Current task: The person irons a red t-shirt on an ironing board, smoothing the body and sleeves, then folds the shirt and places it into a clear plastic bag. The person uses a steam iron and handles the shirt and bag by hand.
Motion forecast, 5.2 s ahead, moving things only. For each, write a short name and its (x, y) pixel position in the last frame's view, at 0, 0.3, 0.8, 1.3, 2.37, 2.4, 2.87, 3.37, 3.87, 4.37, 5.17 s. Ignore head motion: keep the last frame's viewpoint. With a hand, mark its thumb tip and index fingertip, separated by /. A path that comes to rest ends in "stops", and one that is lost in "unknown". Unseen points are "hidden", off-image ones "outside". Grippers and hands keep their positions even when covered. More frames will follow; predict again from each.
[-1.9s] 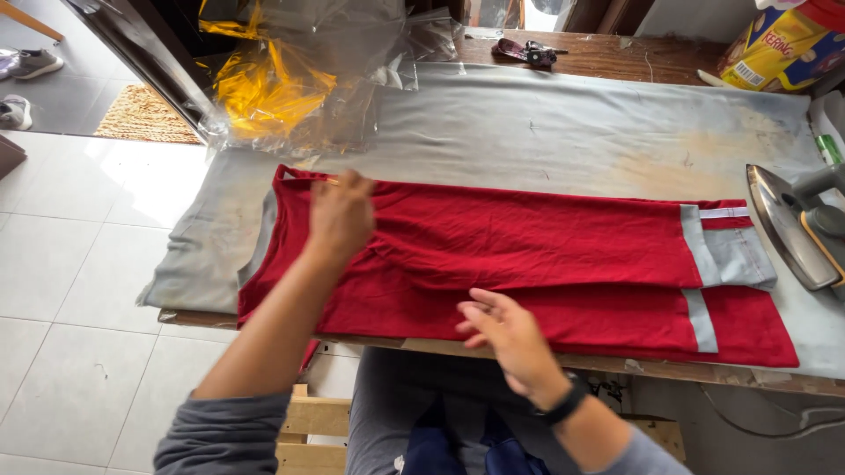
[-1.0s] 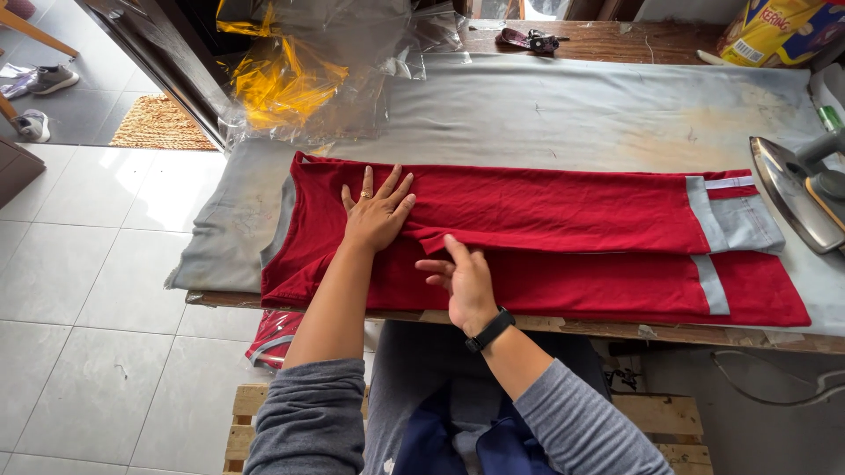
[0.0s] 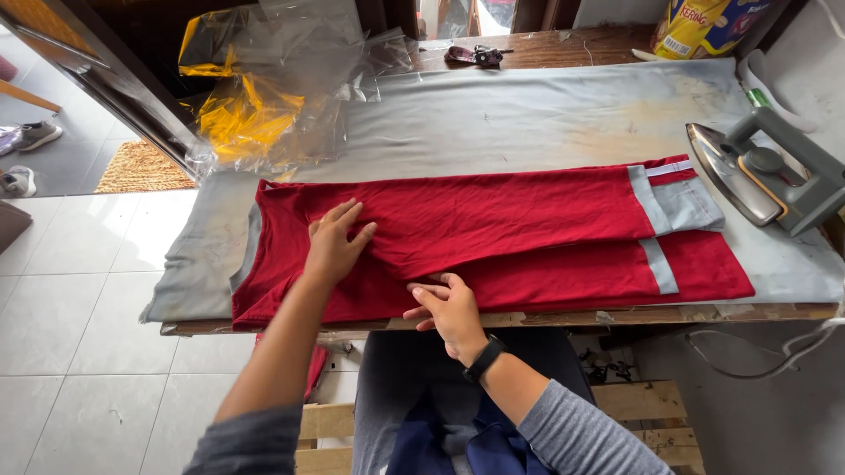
gray clothes iron: (759, 172) (759, 172) (759, 172) (759, 172) (759, 172) (759, 172) (759, 172) (589, 193) (427, 214) (385, 199) (448, 244)
left hand: (372, 228)/(361, 207) (395, 266)/(374, 259) (367, 245)/(364, 254) (363, 244)/(338, 231) (421, 281)/(410, 234) (423, 284)/(415, 237) (423, 305)/(434, 275) (423, 312)/(427, 285) (409, 295)/(417, 275) (411, 295)/(420, 281) (383, 295)/(389, 280)
right hand: (416, 291)/(431, 277) (411, 282)/(423, 271) (386, 267)/(402, 262) (393, 262)/(394, 274) (457, 279)/(458, 278) (472, 272)/(470, 273) (627, 220)/(666, 176) unknown

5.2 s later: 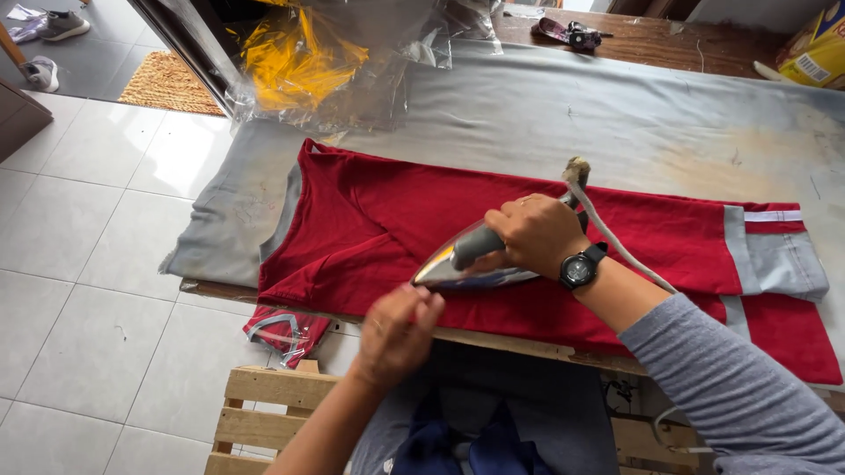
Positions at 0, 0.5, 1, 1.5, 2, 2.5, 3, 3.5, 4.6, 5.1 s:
gray clothes iron: (495, 253) (515, 248) (528, 261) (597, 196) (678, 237) (666, 233) (585, 198) (479, 169) (581, 218) (691, 223)
left hand: (428, 312)/(439, 298) (396, 226)/(378, 210) (389, 226)/(381, 200) (452, 204)/(427, 173) (459, 213)/(427, 173) (457, 216)/(428, 173) (429, 218)/(402, 169) (411, 216)/(376, 160) (450, 201)/(446, 174) (459, 216)/(444, 175)
right hand: (466, 268)/(504, 230) (486, 262)/(519, 229) (497, 277)/(525, 235) (557, 197)/(605, 178) (640, 242)/(693, 221) (625, 235)/(683, 218) (546, 203)/(594, 178) (445, 174)/(485, 149) (532, 230)/(573, 197) (636, 228)/(686, 203)

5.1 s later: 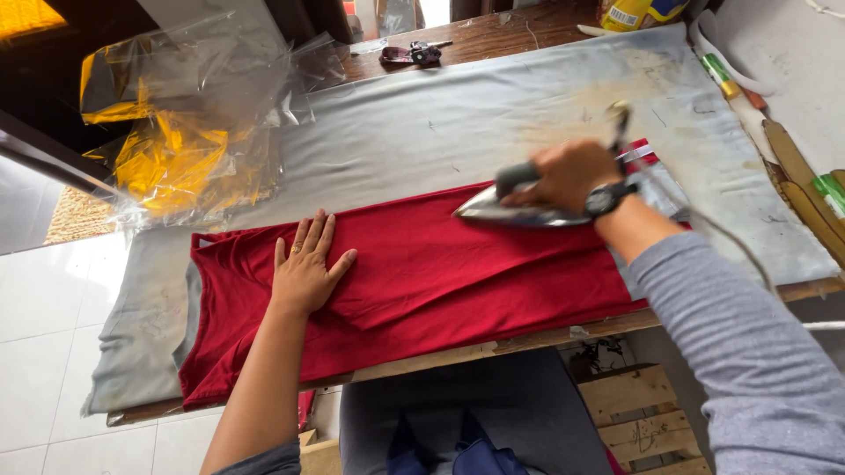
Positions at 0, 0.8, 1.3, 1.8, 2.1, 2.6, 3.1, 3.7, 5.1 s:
red t-shirt with gray trim: (436, 277) (436, 277) (433, 279) (386, 285) (378, 290) stops
gray clothes iron: (539, 195) (774, 174) (763, 176) (763, 176) (763, 176) (763, 176) (667, 190) (511, 231) (663, 193)
left hand: (356, 253)/(334, 219) (527, 295)/(509, 241) (529, 298)/(512, 243) (443, 231)/(467, 225) (511, 267)/(474, 223) (509, 317)/(487, 270) (509, 328)/(495, 304) (503, 334)/(487, 311) (505, 332)/(491, 330)
right hand: (512, 210)/(548, 173) (698, 157)/(723, 140) (650, 191)/(671, 175) (480, 252)/(490, 225) (518, 184)/(527, 168) (672, 132)/(722, 103) (661, 162)/(704, 155) (476, 206)/(537, 201) (638, 164)/(680, 144)

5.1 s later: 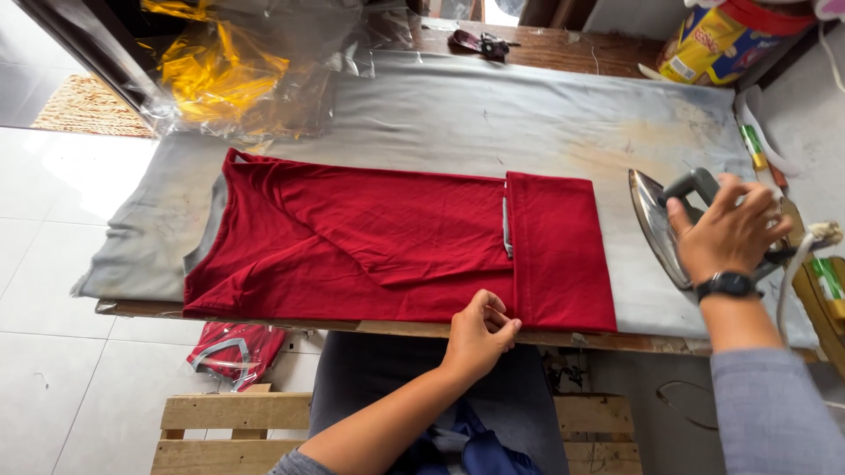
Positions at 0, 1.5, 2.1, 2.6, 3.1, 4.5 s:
red t-shirt with gray trim: (403, 248) (474, 250) (462, 255) (460, 251) (451, 248) (460, 249)
left hand: (517, 320)/(504, 315) (381, 241)/(406, 240) (389, 241)/(370, 204) (384, 247)/(385, 189) (383, 181)/(385, 159) (434, 315)/(420, 262)
right hand: (675, 200)/(719, 192) (398, 249)/(424, 227) (441, 236)/(439, 201) (494, 212)/(515, 186) (490, 226)/(503, 198) (673, 185)/(725, 191)

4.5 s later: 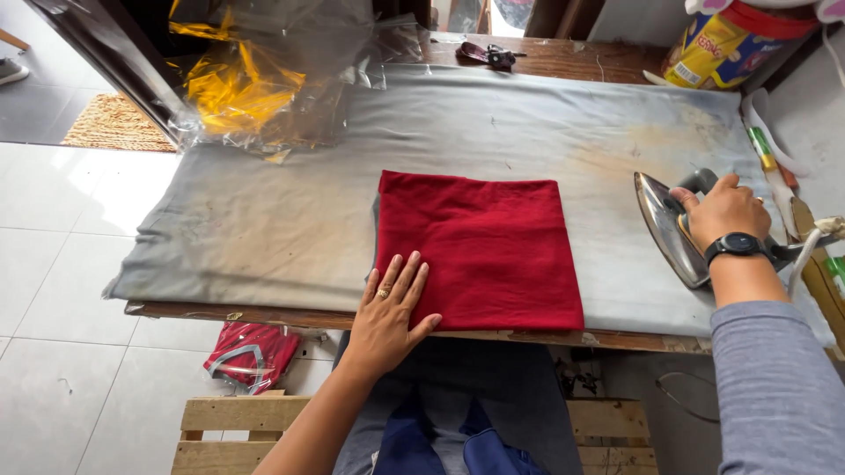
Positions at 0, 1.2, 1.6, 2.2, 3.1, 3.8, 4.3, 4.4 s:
red t-shirt with gray trim: (475, 253) (475, 253) (475, 253) (475, 253) (475, 253) (468, 246) (473, 166) (478, 180)
gray clothes iron: (697, 231) (487, 280) (464, 301) (518, 307) (617, 213) (628, 234) stops
left hand: (440, 316)/(426, 265) (360, 277)/(369, 251) (361, 215)/(362, 201) (346, 234)/(334, 213) (448, 239)/(428, 207) (450, 273)/(433, 248) (360, 152)/(410, 144) (365, 154)/(419, 140)
right hand: (674, 188)/(727, 192) (465, 299)/(497, 267) (436, 328)/(474, 301) (493, 318)/(531, 291) (587, 183)/(642, 185) (515, 233)/(507, 177) (482, 272)/(455, 264) (494, 270)/(465, 266)

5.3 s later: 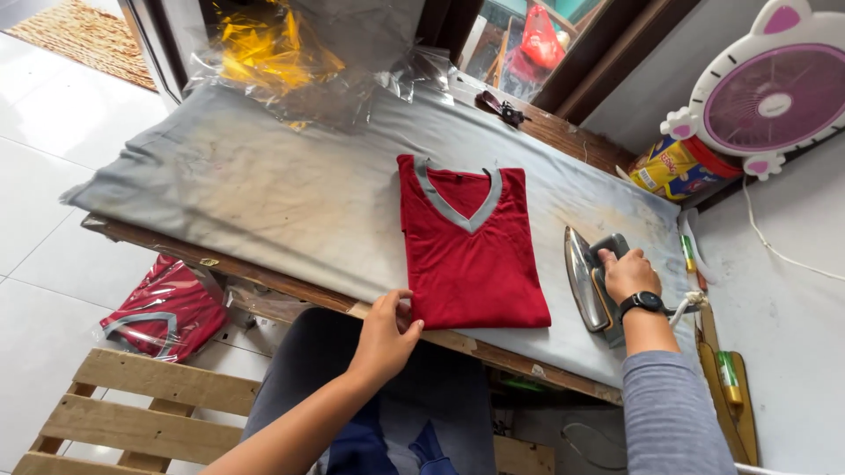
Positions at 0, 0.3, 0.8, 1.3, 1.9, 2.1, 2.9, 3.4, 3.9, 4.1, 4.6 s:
gray clothes iron: (601, 281) (581, 246) (527, 207) (530, 238) (524, 214) (524, 214) (534, 241) (535, 253) (534, 255) (532, 257) (549, 289)
left hand: (418, 322)/(410, 294) (334, 238)/(326, 214) (301, 214)/(276, 191) stops
right hand: (600, 247)/(633, 263) (579, 208)/(610, 233) (529, 172)/(555, 190) (525, 199)/(557, 220) (521, 174)/(552, 192) (521, 174)/(553, 193) (524, 206)/(557, 225) (527, 218)/(562, 237) (520, 229)/(556, 240) (516, 237)/(553, 246) (535, 273)/(576, 277)

